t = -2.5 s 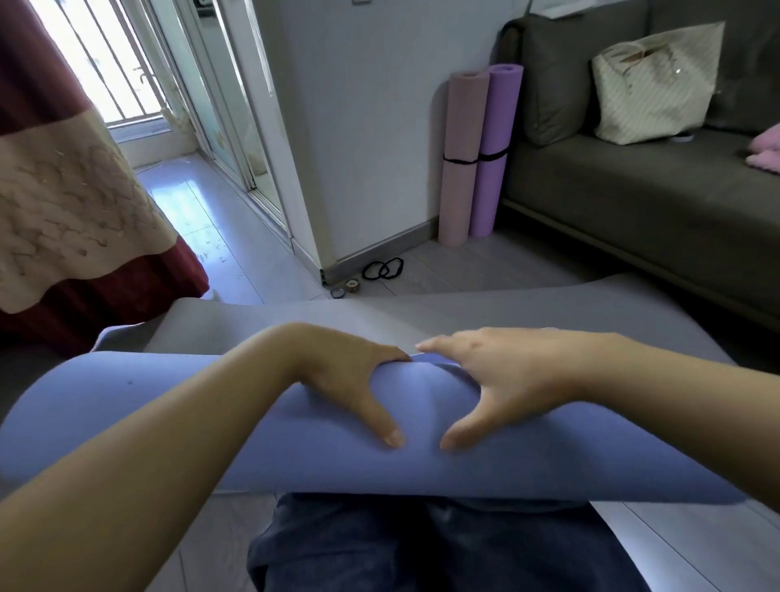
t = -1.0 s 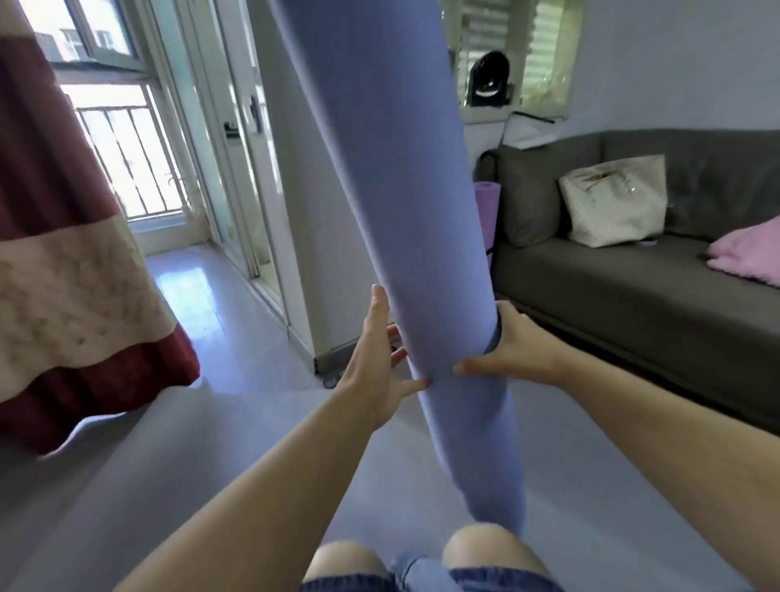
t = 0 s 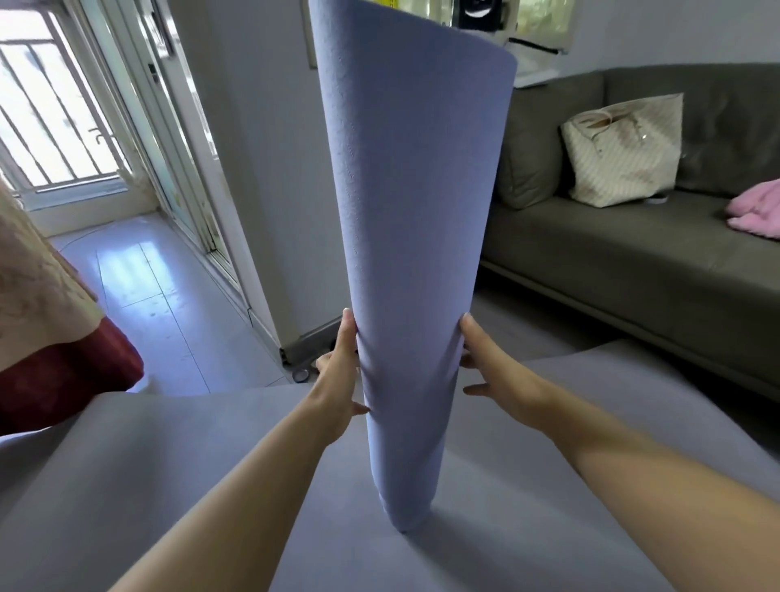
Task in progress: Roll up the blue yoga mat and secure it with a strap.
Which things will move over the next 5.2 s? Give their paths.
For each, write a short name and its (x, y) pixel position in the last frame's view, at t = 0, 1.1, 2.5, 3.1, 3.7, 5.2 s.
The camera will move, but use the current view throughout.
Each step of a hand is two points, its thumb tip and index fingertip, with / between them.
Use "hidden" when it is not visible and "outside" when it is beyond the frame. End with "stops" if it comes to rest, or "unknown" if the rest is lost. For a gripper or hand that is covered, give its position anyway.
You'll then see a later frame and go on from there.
blue yoga mat: (411, 275) (423, 325) (437, 345) (449, 394) (446, 416) (451, 469)
left hand: (352, 298)/(374, 316) (317, 142)/(391, 232) (401, 176)/(415, 259) (413, 259)/(432, 316) (411, 300)/(426, 339) (408, 357)/(446, 386)
right hand: (461, 310)/(432, 320) (593, 89)/(481, 289) (482, 187)/(456, 291) (476, 295)/(464, 353) (472, 340)/(453, 375) (480, 401)/(472, 356)

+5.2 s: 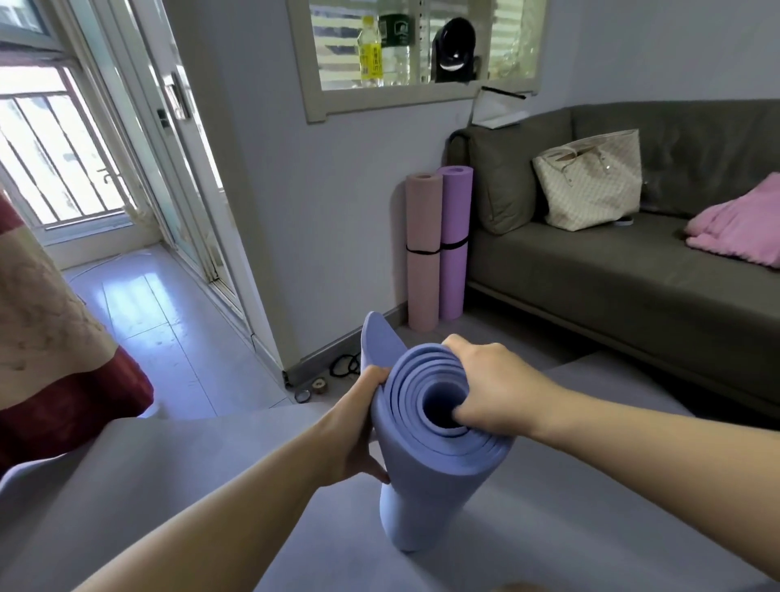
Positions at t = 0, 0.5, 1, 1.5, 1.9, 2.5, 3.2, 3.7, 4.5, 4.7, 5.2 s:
blue yoga mat: (429, 458) (449, 460) (430, 453) (439, 450) (440, 454) (438, 454) (457, 442) (474, 434) (453, 402) stops
left hand: (393, 371)/(425, 393) (423, 372)/(441, 391) (381, 342)/(378, 355) (455, 321)/(455, 357) (442, 291)/(427, 305) (421, 362)/(436, 326) (456, 346)/(468, 294) (485, 374)/(467, 328) (443, 349)/(441, 316) (447, 346)/(445, 316) (453, 344)/(456, 305)
right hand: (450, 403)/(443, 368) (461, 393)/(467, 373) (446, 396)/(443, 376) (436, 374)/(453, 308) (442, 370)/(447, 352) (442, 343)/(438, 358) (460, 368)/(462, 369) (481, 315)/(493, 316) (471, 330)/(469, 319) (471, 331)/(475, 321) (479, 329)/(486, 323)

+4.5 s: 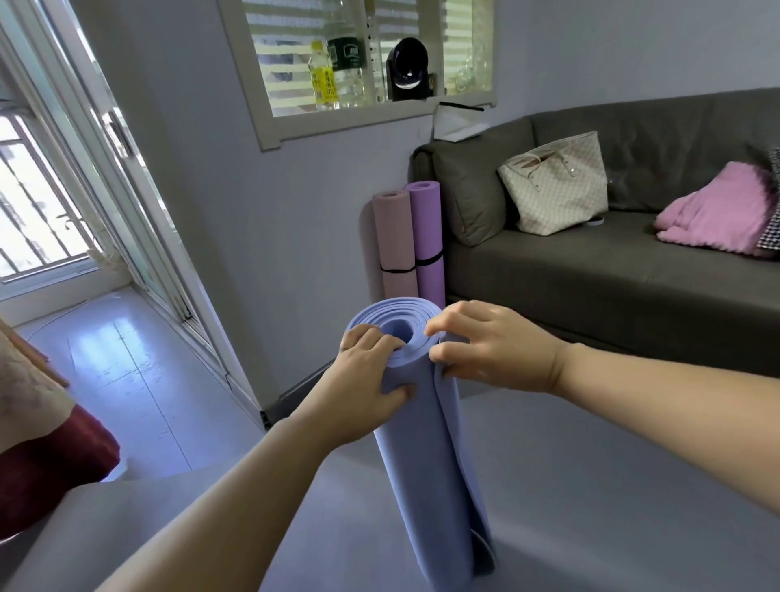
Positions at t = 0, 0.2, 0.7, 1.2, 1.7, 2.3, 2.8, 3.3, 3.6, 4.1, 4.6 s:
blue yoga mat: (427, 446) (427, 445) (431, 443) (440, 450) (444, 452) (441, 460) (450, 467) (454, 460) (452, 460) (462, 455) (463, 464)
left hand: (411, 384)/(407, 346) (415, 380)/(411, 345) (422, 376)/(422, 332) (469, 395)/(430, 341) (468, 389)/(435, 349) (455, 420)/(428, 365) (478, 412)/(442, 365) (454, 418)/(429, 412) (442, 412)/(433, 405) (443, 417)/(430, 400) (440, 413)/(455, 352)
right hand: (440, 359)/(435, 349) (441, 360)/(443, 348) (448, 357)/(454, 351) (456, 378)/(461, 371) (441, 390)/(441, 366) (461, 423)/(428, 359) (469, 425)/(446, 370) (438, 397)/(452, 354) (442, 408)/(444, 361) (459, 399)/(458, 372) (454, 423)/(449, 369)

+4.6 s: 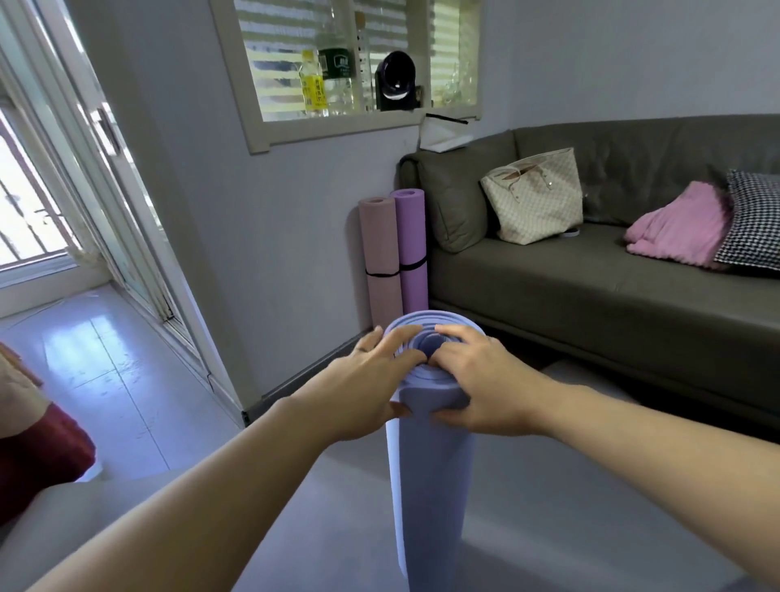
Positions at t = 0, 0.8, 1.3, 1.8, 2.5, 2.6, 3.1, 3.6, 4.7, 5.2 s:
blue yoga mat: (433, 452) (378, 334) (391, 323) (393, 317) (394, 343) (388, 348) (379, 366) (380, 317) (370, 309) (380, 325)
black elastic strap: (309, 399) (309, 399) (309, 399) (309, 399) (309, 399) (309, 399) (310, 396) (326, 303) (369, 269) (375, 275)
left hand: (413, 405)/(429, 349) (358, 300)/(362, 274) (383, 294)/(386, 272) (389, 278)/(392, 259) (357, 342)/(355, 333) (350, 352)/(344, 342) (323, 413)/(319, 405) (326, 305)/(332, 303) (373, 273)/(370, 268) (385, 277)/(383, 270)
right hand: (426, 414)/(423, 365) (375, 297)/(366, 274) (376, 295)/(390, 276) (383, 285)/(392, 267) (353, 338)/(357, 331) (350, 345)/(355, 339) (336, 367)/(348, 360) (345, 312)/(358, 303) (358, 280)/(375, 272) (370, 293)/(378, 274)

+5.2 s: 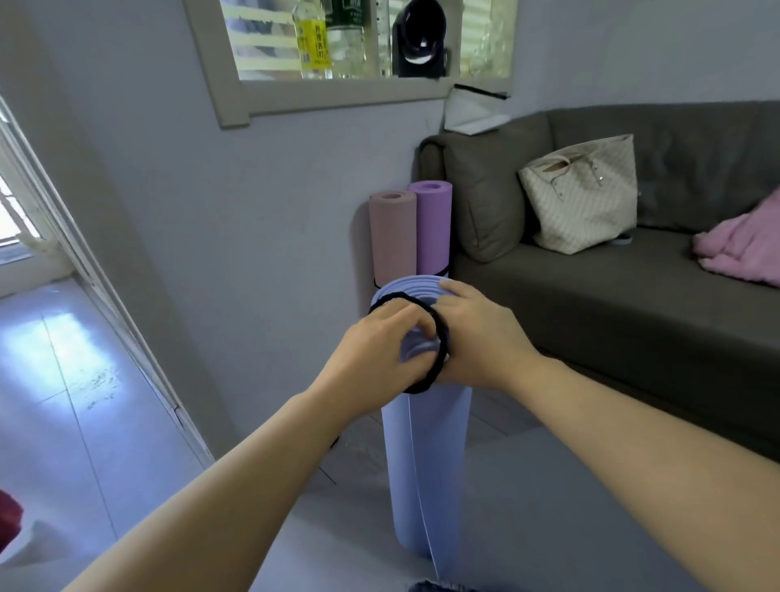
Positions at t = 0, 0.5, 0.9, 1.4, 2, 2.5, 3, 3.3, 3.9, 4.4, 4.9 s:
blue yoga mat: (427, 427) (425, 416) (428, 414) (419, 412) (437, 430) (408, 410) (416, 410) (421, 412) (427, 425) (425, 420) (423, 419)
black elastic strap: (417, 336) (432, 327) (446, 346) (469, 334) (441, 362) (416, 354) (413, 384) (426, 385) (434, 403) (421, 404) (420, 403)
left hand: (436, 345)/(433, 331) (435, 335)/(443, 283) (449, 334)/(448, 277) (438, 348)/(420, 313) (448, 388)/(447, 365) (396, 345)/(390, 317) (415, 333)/(423, 295) (425, 350)/(434, 311) (439, 370)/(446, 324) (377, 295)/(369, 308) (349, 313)/(355, 321)
right hand: (408, 369)/(418, 327) (437, 347)/(427, 308) (477, 328)/(460, 327) (516, 348)/(528, 352) (406, 274)/(409, 326) (459, 370)/(475, 378) (429, 441)/(423, 411) (473, 339)/(479, 360) (422, 327)/(413, 310) (422, 325)/(400, 296) (424, 322)/(404, 296)

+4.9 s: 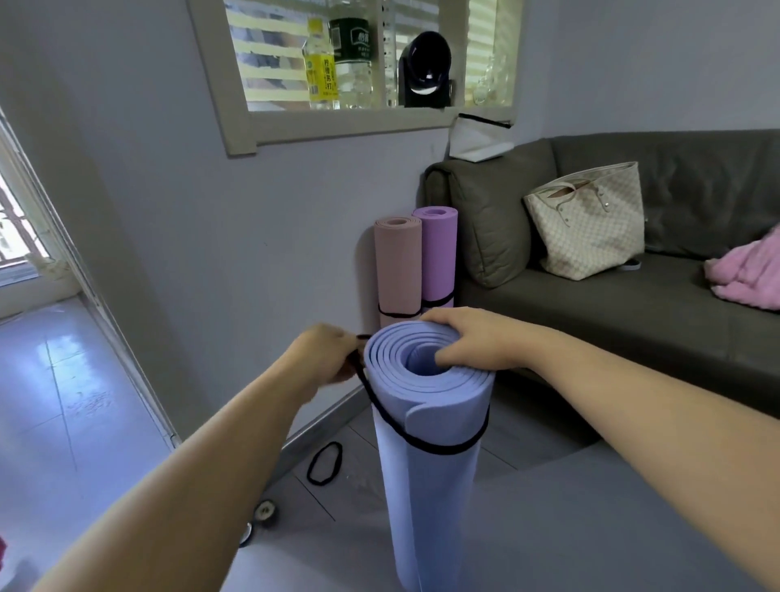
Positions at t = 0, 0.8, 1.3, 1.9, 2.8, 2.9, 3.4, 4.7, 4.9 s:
blue yoga mat: (429, 458) (428, 435) (428, 435) (428, 435) (415, 421) (418, 416) (438, 423) (380, 307) (371, 306)
black elastic strap: (427, 444) (422, 429) (433, 453) (426, 511) (413, 500) (418, 500) (378, 362) stops
left hand: (352, 347)/(358, 356) (378, 396)/(373, 401) (385, 413)/(385, 418) (384, 470)/(387, 477) (396, 314)/(392, 297) (424, 321)/(411, 315) (449, 321)/(431, 330) (373, 284)/(385, 245) (352, 273)/(371, 248)
right hand: (432, 358)/(410, 329) (469, 375)/(461, 396) (479, 414)/(479, 430) (467, 462)/(470, 473) (447, 459)/(456, 462) (446, 459)/(458, 464) (369, 489)/(356, 489) (390, 295)/(413, 215) (392, 286)/(381, 232)

